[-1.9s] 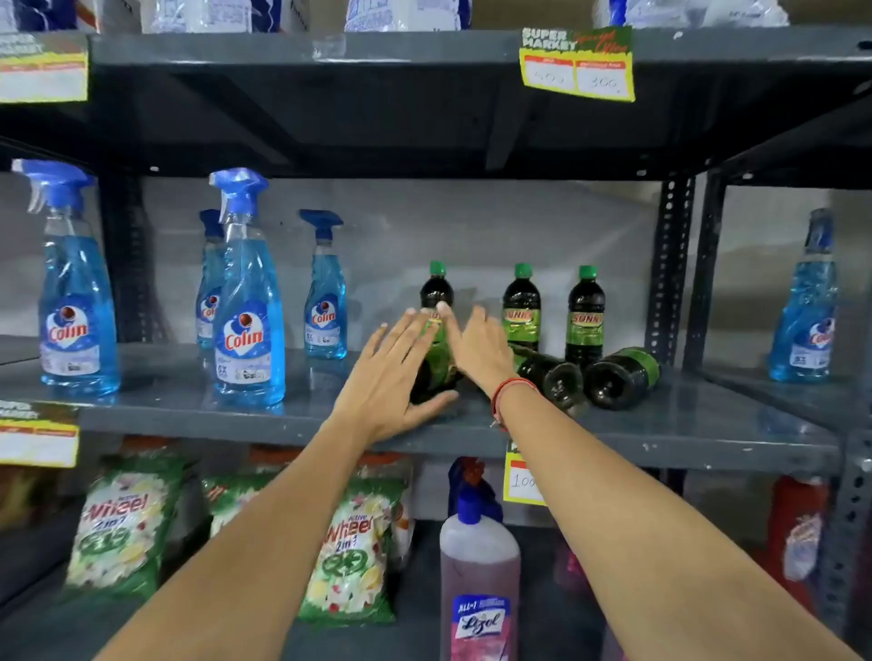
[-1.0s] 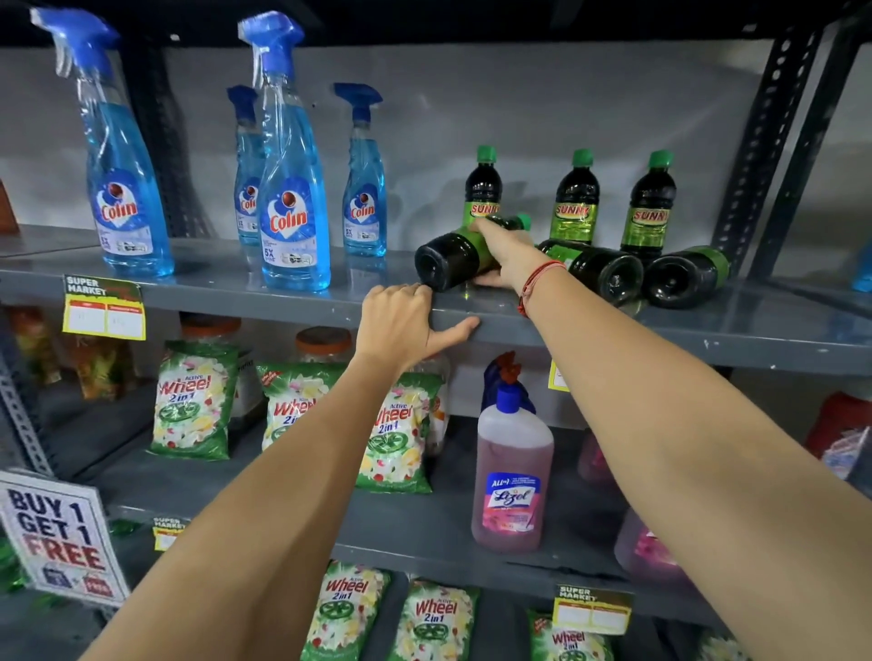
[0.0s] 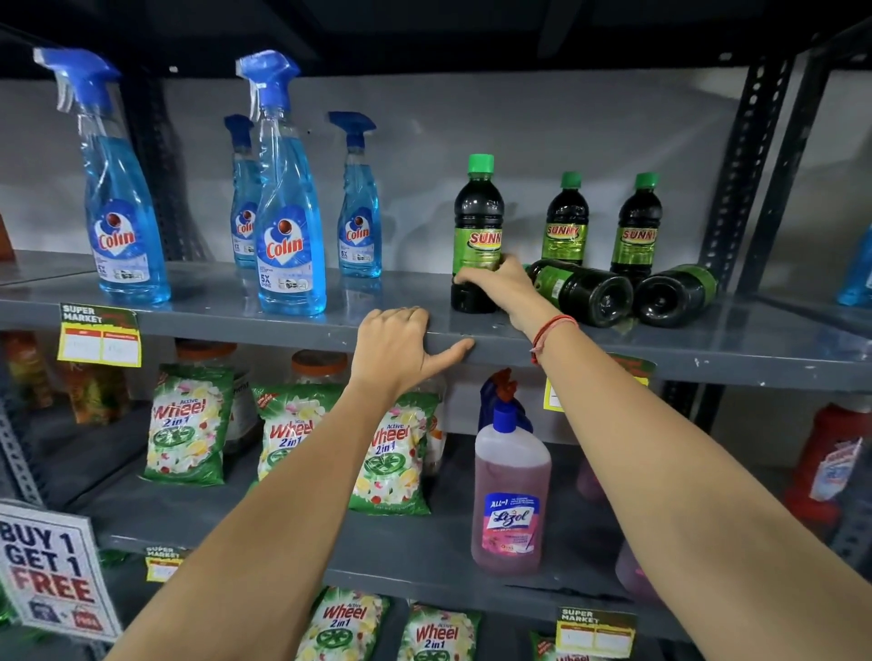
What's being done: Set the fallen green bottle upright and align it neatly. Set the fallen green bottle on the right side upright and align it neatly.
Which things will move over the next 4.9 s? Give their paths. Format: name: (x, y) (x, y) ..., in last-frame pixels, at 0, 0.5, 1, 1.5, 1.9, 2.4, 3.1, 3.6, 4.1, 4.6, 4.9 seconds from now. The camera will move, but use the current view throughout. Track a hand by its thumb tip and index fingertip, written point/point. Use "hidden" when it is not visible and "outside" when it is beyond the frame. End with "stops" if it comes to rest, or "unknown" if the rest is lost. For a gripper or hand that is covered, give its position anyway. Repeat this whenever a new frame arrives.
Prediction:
dark green Sunny bottle: (579, 292) (579, 292) (579, 292) (579, 292) (573, 298) (568, 248) (578, 243) stops
left hand: (467, 338)/(418, 334) (471, 340)/(424, 318) (473, 342)/(416, 340) (469, 335)/(412, 337) (552, 262)/(526, 269) (563, 321)/(525, 346) (559, 320)/(526, 339) (561, 318)/(527, 338) (558, 317)/(526, 343) (589, 336)/(528, 343) (590, 341)/(526, 348)
right hand: (448, 277)/(474, 267) (446, 278)/(478, 268) (430, 287)/(480, 271) (461, 253)/(499, 247) (545, 277)/(572, 266) (546, 246)/(582, 248) (556, 202)/(614, 165) (554, 186)/(583, 193) (565, 209)/(582, 205) (558, 235)/(578, 222) (564, 235)/(577, 216)

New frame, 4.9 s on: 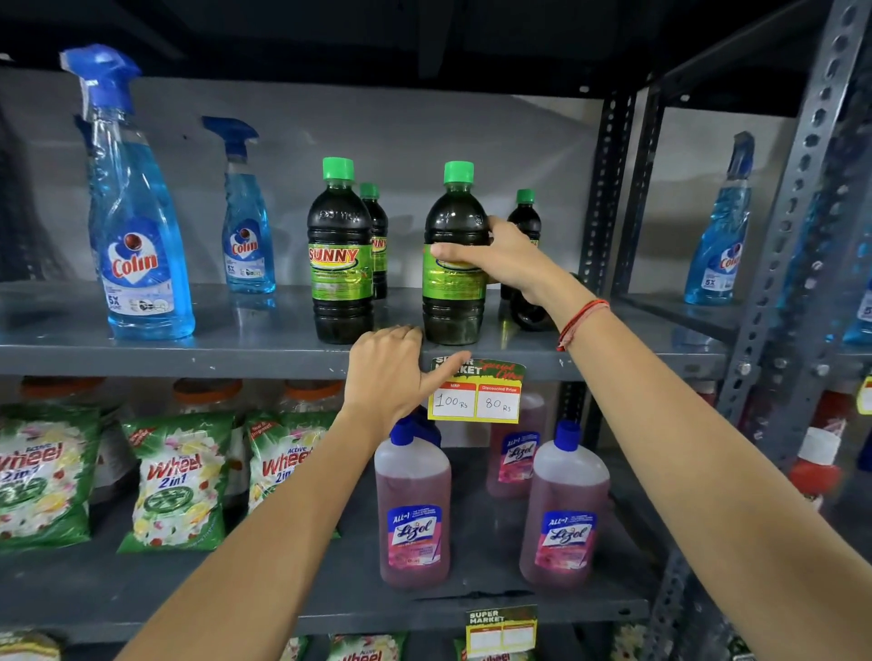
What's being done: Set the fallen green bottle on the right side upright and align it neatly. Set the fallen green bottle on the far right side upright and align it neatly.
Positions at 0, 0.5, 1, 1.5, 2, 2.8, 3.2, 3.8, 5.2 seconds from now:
dark green Sunny bottle: (529, 311) (529, 311) (555, 301) (578, 256) (560, 257) (560, 257) (563, 262) (576, 263) (577, 264)
left hand: (466, 349)/(413, 359) (453, 342)/(419, 319) (562, 344)/(517, 365) (583, 356)/(518, 356) (577, 356)/(517, 355) (578, 357)/(519, 356) (579, 364)/(520, 360) (580, 350)/(551, 317) (586, 339)/(545, 307)
right hand: (435, 248)/(448, 230) (522, 208)/(545, 221) (540, 275)/(548, 292) (550, 255)/(586, 237) (529, 289)/(561, 261) (515, 292)/(546, 281) (524, 305)/(541, 300) (584, 323)/(578, 299) (590, 329)/(575, 308)

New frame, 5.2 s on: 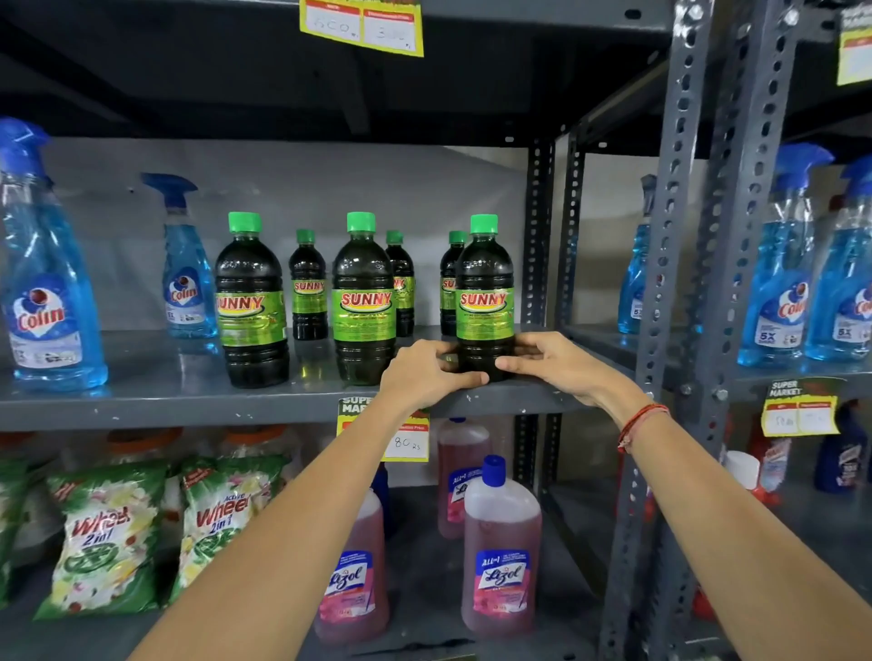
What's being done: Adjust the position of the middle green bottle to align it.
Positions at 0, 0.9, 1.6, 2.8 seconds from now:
dark green Sunny bottle: (364, 304) (371, 305) (386, 306) (377, 305)
left hand: (491, 374)/(460, 343) (372, 380)/(356, 327) (383, 381)/(361, 320) (258, 376)/(256, 336)
right hand: (498, 364)/(488, 343) (362, 360)/(383, 314) (381, 355)/(398, 315) (230, 352)/(273, 327)

